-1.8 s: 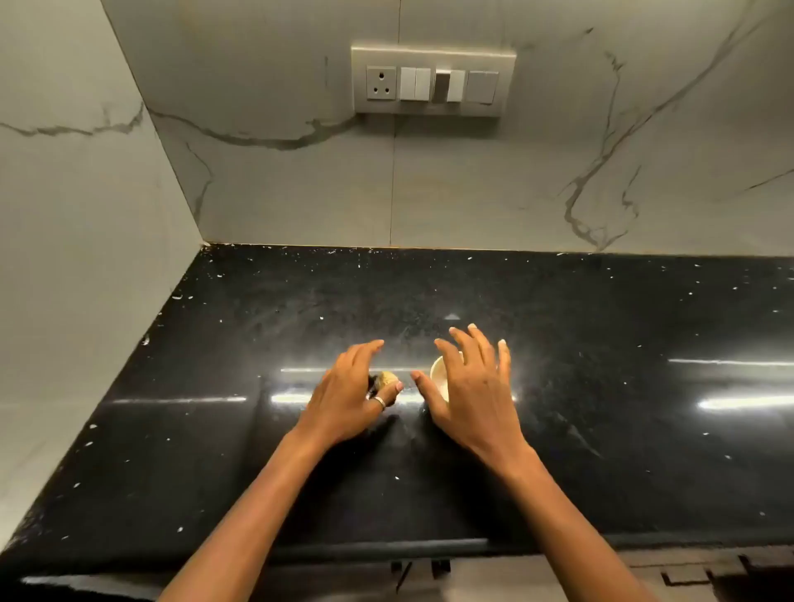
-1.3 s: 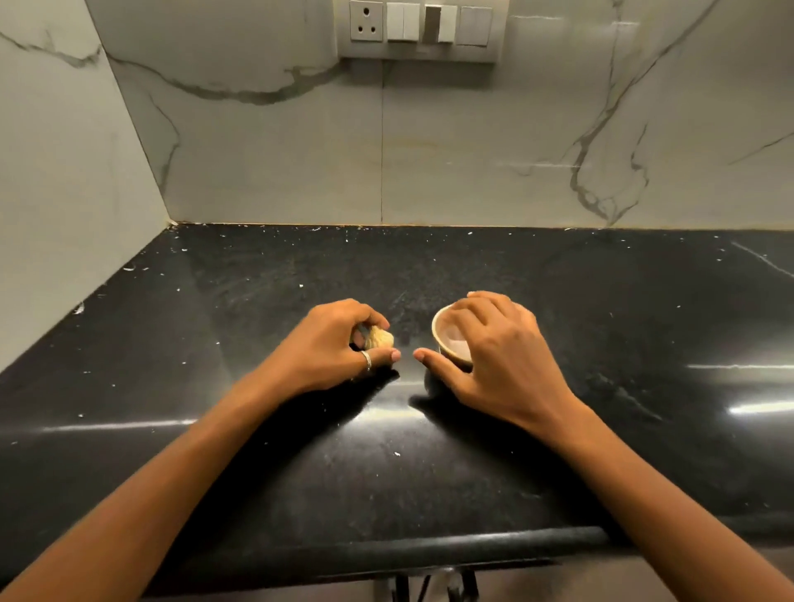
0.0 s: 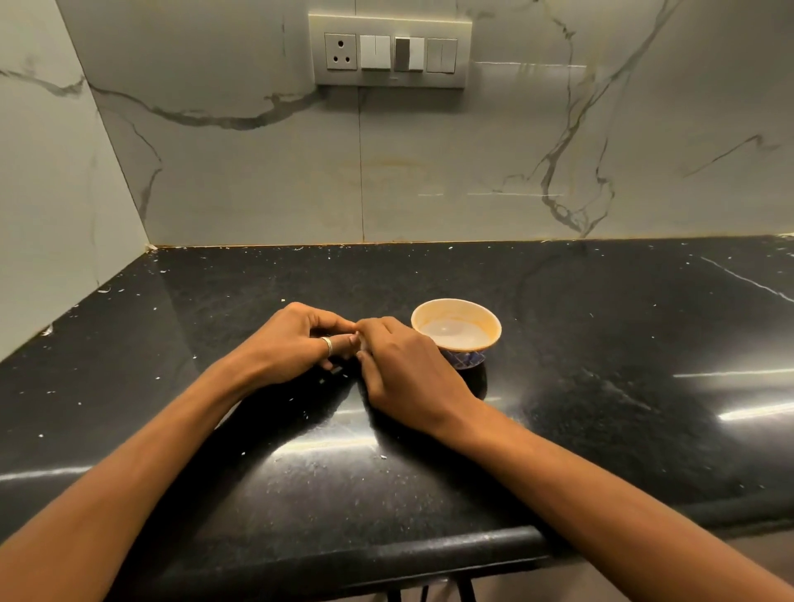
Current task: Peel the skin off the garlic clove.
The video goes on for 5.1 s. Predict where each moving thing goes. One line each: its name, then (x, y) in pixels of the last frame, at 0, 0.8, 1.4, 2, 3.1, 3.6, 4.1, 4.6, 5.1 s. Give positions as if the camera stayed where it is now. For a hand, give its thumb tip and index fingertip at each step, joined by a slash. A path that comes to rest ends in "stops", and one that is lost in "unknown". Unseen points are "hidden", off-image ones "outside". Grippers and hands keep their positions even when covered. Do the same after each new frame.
left hand: (355, 337)/(368, 332) (351, 340)/(365, 340) (355, 341)/(364, 335) (351, 341)/(358, 341) (354, 354)/(358, 343) (351, 355)/(356, 347) (351, 353)/(362, 350) (353, 346)/(368, 348) (367, 362)/(364, 351)

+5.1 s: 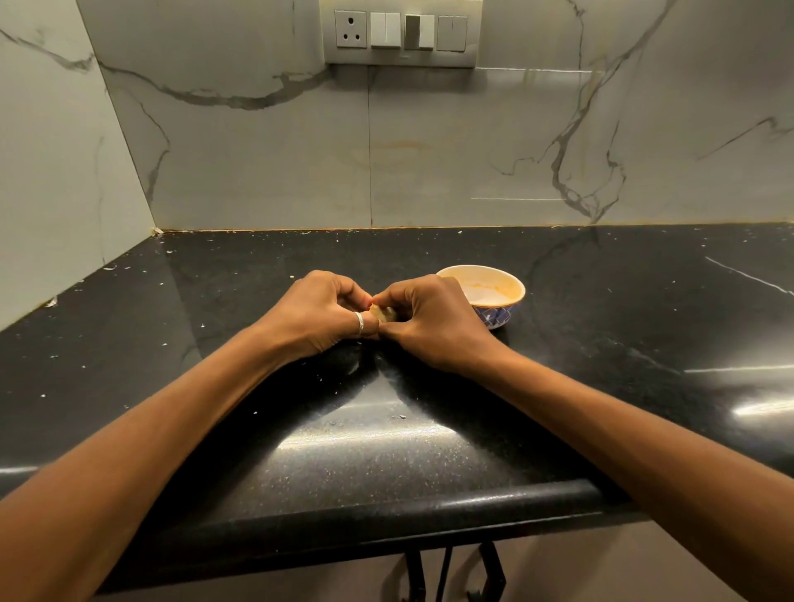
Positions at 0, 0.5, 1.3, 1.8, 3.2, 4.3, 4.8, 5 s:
small garlic bulb: (381, 315) (382, 308) (381, 311) (384, 310) (380, 299) (371, 294) (365, 302) (365, 301)
left hand: (382, 329)/(378, 318) (373, 314)/(383, 313) (377, 317)/(378, 318) (375, 312)/(386, 307) (377, 322)/(384, 297) stops
right hand: (374, 318)/(368, 306) (375, 308)/(373, 305) (373, 311)/(370, 306) (380, 310)/(374, 305) (375, 304)/(363, 311) (367, 293)/(377, 284) (362, 304)/(375, 297) (361, 302)/(373, 309)

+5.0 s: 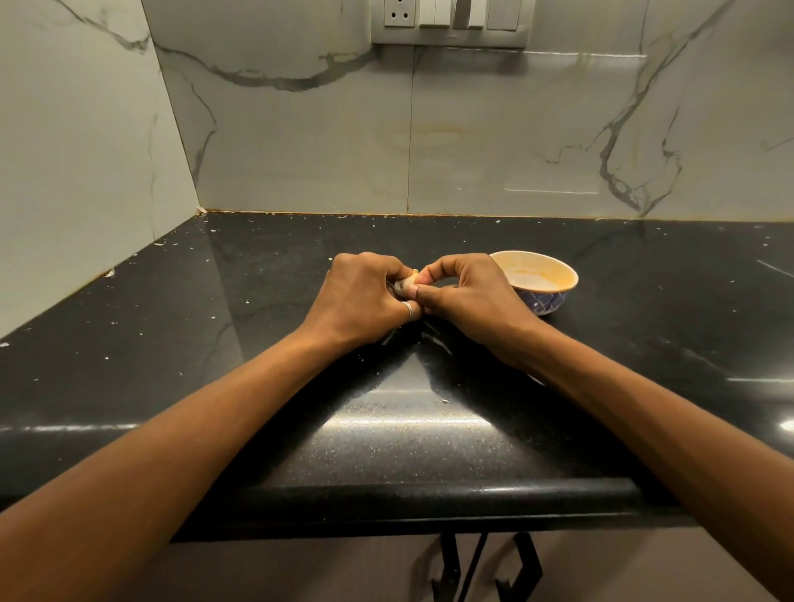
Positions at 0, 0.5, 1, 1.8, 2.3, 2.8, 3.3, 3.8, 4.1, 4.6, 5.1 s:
small garlic bulb: (407, 285) (398, 268) (408, 272) (410, 270) (408, 276) (408, 280) stops
left hand: (419, 303)/(420, 282) (414, 283)/(405, 246) (420, 296)/(416, 255) (412, 295)/(418, 259) (414, 297)/(418, 260) (417, 293)/(432, 276) (409, 304)/(432, 269) (402, 302)/(421, 272) (409, 304)/(434, 265) (419, 296)/(417, 271) (423, 304)/(416, 279)
right hand: (403, 285)/(414, 293) (425, 284)/(425, 279) (411, 273)/(420, 269) (425, 272)/(419, 263) (417, 272)/(414, 269) (415, 277)/(412, 276) (410, 283)/(412, 290) (411, 282)/(414, 293) (414, 280)/(413, 291) (409, 276)/(406, 287) (405, 283)/(421, 290)

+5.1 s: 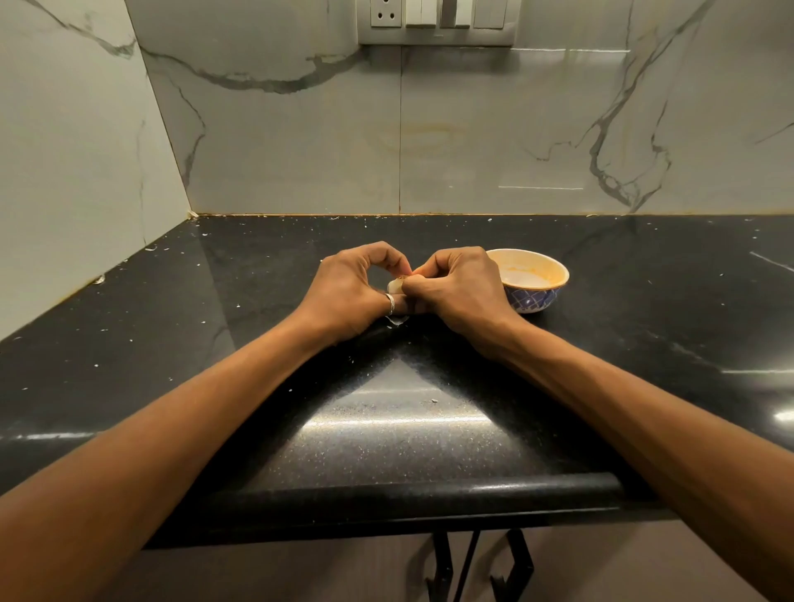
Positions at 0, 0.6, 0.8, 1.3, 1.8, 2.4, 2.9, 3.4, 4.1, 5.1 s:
small garlic bulb: (398, 287) (398, 287) (395, 279) (396, 291) (390, 278) (392, 272) (388, 269) (381, 268) (387, 268) (389, 276)
left hand: (413, 304)/(406, 279) (425, 305)/(410, 273) (425, 297)/(403, 268) (406, 275)/(401, 275) (385, 268)/(391, 263) (398, 274)/(397, 261) (389, 268)/(397, 266) (380, 265)/(387, 264) (386, 269)/(394, 254) (391, 274)/(405, 265)
right hand: (394, 284)/(410, 290) (409, 286)/(411, 290) (411, 283)/(407, 283) (405, 282)/(406, 282) (412, 275)/(413, 279) (405, 285)/(408, 284) (405, 296)/(406, 279) (406, 308)/(405, 280) (409, 266)/(406, 263) (393, 277)/(394, 277)

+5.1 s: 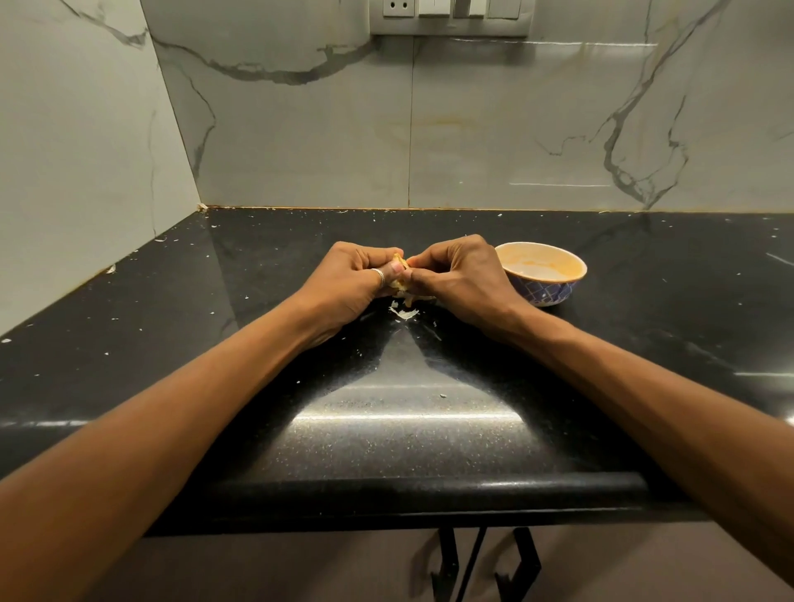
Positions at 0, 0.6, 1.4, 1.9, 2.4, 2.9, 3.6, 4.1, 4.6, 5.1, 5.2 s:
left hand: (401, 268)/(414, 259) (400, 267)/(416, 264) (411, 267)/(420, 259) (405, 264)/(418, 257) (401, 262)/(411, 250) (406, 259)/(412, 256) (399, 259)/(408, 256) (406, 267)/(405, 266) (393, 264)/(395, 265) (403, 266)/(405, 265) (404, 268)/(407, 267)

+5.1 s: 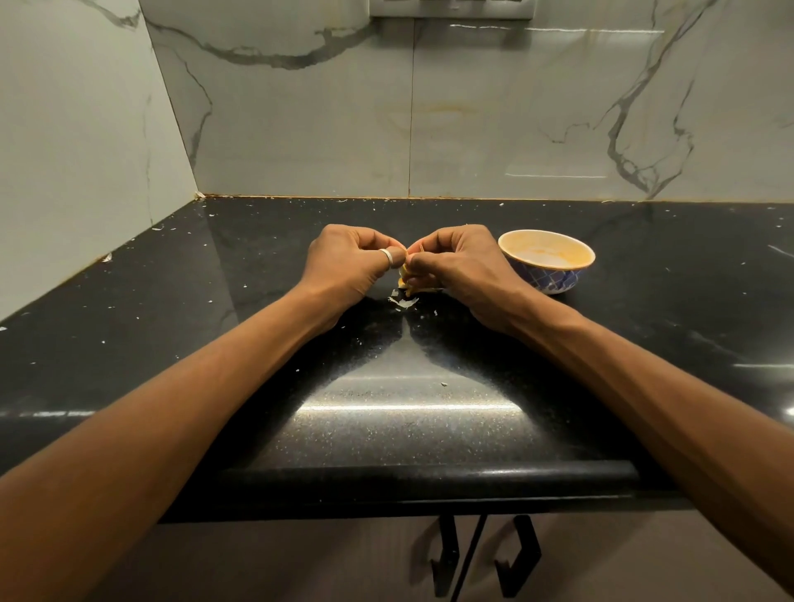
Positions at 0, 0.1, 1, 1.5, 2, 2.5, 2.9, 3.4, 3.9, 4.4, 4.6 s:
left hand: (403, 254)/(405, 254) (404, 256)/(408, 255) (399, 258)/(403, 255) (407, 251)/(409, 248) (409, 255)/(411, 255) (415, 263)/(417, 259) (423, 265)/(425, 254) (420, 262)/(416, 250) (395, 255)/(404, 248) (395, 202)/(407, 238) (385, 182)/(410, 216)
right hand: (409, 266)/(406, 266) (408, 264)/(407, 270) (414, 261)/(414, 264) (418, 263)/(409, 260) (411, 259)/(412, 260) (408, 266)/(420, 270) (413, 265)/(422, 268) (420, 254)/(425, 253) (425, 260)/(414, 253) (418, 242)/(411, 239) (394, 244)/(398, 241)

